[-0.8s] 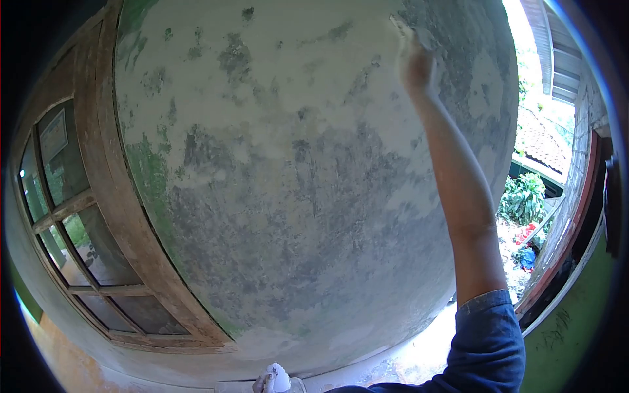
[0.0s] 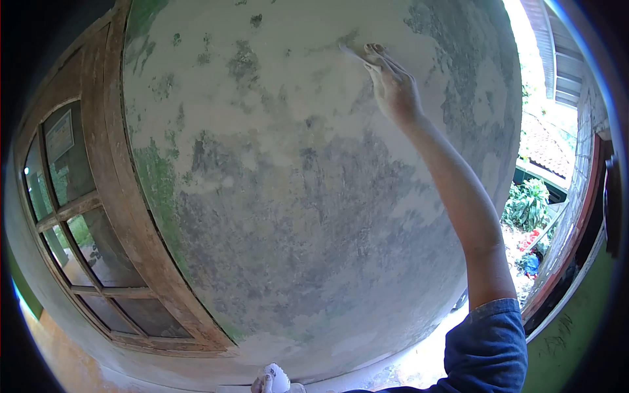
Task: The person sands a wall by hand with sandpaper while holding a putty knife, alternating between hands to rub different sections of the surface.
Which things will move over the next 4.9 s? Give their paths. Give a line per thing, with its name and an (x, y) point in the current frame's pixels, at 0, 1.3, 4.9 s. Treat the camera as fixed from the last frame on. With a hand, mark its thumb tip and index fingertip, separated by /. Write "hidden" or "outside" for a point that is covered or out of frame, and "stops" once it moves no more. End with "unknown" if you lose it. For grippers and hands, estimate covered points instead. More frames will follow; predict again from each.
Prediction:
piece of sandpaper: (356, 53) (387, 50) (425, 42)
right hand: (382, 57)/(374, 44) (402, 61)/(394, 50) (416, 59)/(409, 51)

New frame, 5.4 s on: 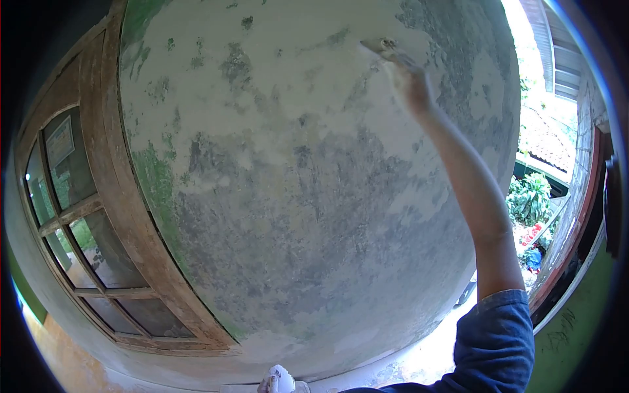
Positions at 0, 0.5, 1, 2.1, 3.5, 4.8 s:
piece of sandpaper: (374, 47) (393, 42) (352, 70) (293, 179) outside (302, 23)
white plaster-covered putty knife: hidden (286, 377) (294, 377) (325, 377) (255, 383) (261, 382)
right hand: (394, 55)/(388, 48) (399, 52)/(397, 37) (378, 69)/(364, 53) (317, 171)/(291, 170) outside (331, 29)/(324, 25)

